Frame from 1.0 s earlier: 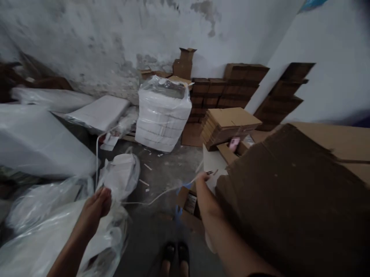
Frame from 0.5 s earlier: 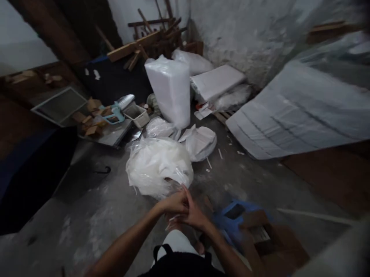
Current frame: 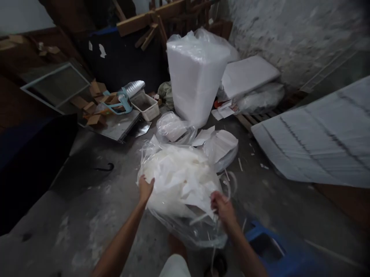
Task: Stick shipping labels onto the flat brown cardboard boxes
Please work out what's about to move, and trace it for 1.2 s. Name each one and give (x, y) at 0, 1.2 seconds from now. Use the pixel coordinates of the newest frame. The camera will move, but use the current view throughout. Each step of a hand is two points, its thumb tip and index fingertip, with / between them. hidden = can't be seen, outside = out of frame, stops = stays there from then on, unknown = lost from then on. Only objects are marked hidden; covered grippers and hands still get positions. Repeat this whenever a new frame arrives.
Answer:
left hand: (161, 180)/(160, 176) (185, 140)/(184, 140)
right hand: (213, 193)/(212, 204) (189, 161)/(194, 160)

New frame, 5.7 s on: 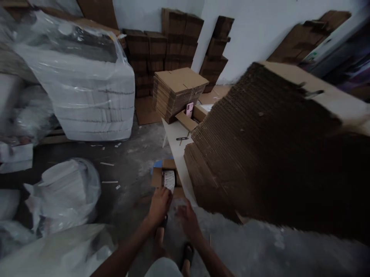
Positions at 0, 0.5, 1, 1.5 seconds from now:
folded strip of shipping labels: (168, 182) (185, 266) outside outside
left hand: (170, 193)/(172, 197) (166, 214)/(177, 220) (196, 266)/(188, 233) outside/(256, 243)
right hand: (177, 208)/(179, 200) (193, 246)/(178, 234) outside unknown

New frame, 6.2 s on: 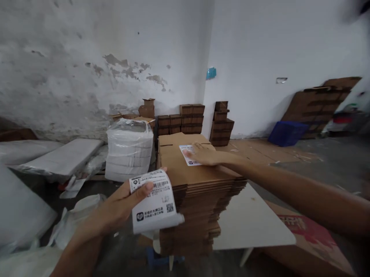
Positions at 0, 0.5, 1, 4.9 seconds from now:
folded strip of shipping labels: (153, 200) (173, 184) (180, 177) (152, 213)
flat brown cardboard box: (194, 162) (263, 125) (309, 212) hidden
left hand: (155, 183)/(159, 174) (166, 164)/(165, 158) (205, 190)/(195, 178) (156, 186)/(153, 184)

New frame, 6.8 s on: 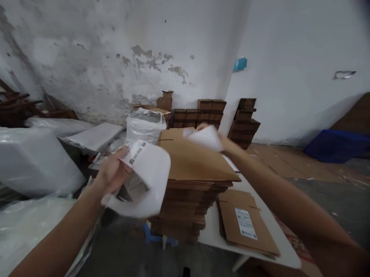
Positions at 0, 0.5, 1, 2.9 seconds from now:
folded strip of shipping labels: (142, 169) (147, 163) (154, 155) (158, 161)
flat brown cardboard box: (194, 158) (215, 156) (258, 211) hidden
white shipping label: (205, 138) (216, 156) (258, 212) hidden
right hand: (196, 127)/(198, 127) (251, 161)/(248, 168) unknown

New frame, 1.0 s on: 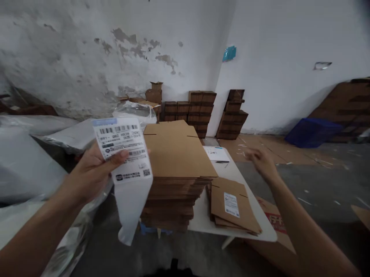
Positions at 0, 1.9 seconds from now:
left hand: (136, 153)/(137, 141) (136, 161)/(142, 150)

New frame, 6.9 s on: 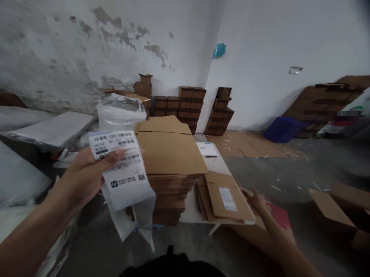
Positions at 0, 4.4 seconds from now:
right hand: (242, 183)/(242, 182) (154, 144)/(162, 135)

